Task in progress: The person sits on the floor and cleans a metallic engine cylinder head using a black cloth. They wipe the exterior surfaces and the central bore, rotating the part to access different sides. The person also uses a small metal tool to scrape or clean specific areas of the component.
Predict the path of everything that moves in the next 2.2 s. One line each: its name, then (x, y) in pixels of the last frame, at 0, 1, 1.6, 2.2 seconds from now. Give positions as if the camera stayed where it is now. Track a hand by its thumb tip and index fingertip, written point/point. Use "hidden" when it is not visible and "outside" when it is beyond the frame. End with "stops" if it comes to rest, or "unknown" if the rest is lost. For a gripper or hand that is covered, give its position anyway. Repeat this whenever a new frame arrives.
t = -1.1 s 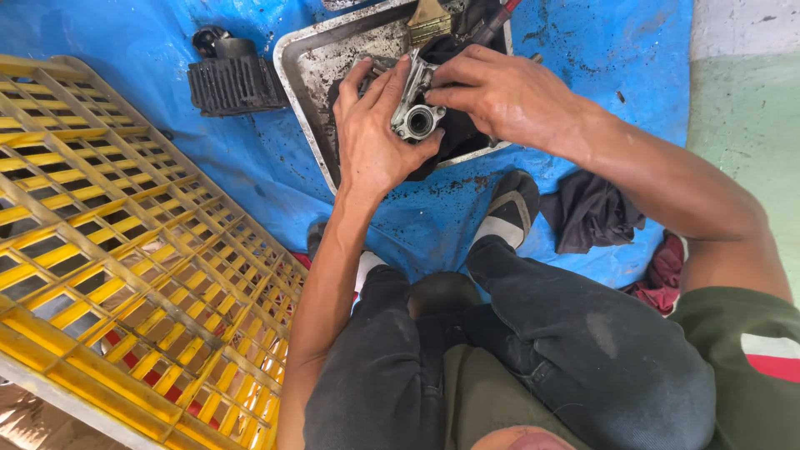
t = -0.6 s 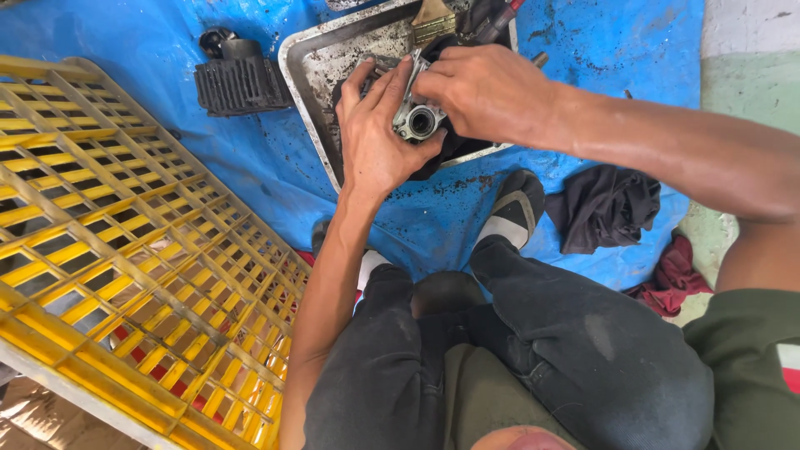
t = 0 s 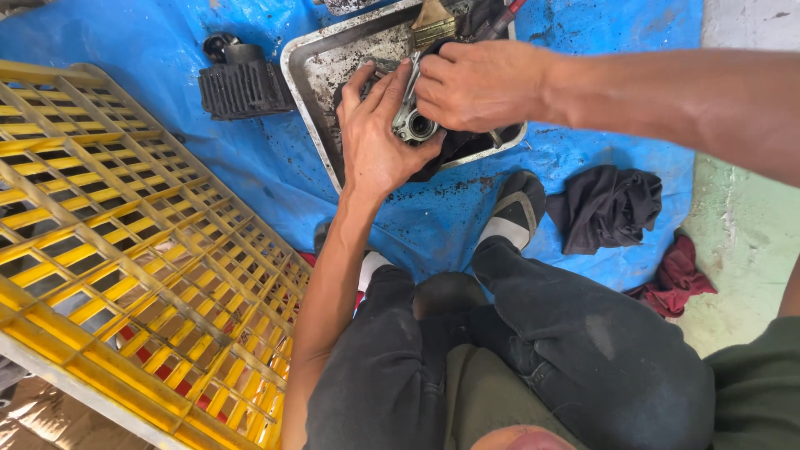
left hand: (436, 137)/(407, 60) (436, 137)/(405, 62) (436, 139)/(405, 65) (433, 149)/(419, 73)
right hand: (447, 109)/(439, 92) (446, 110)/(457, 101) (450, 103)/(446, 91) (458, 119)/(448, 103)

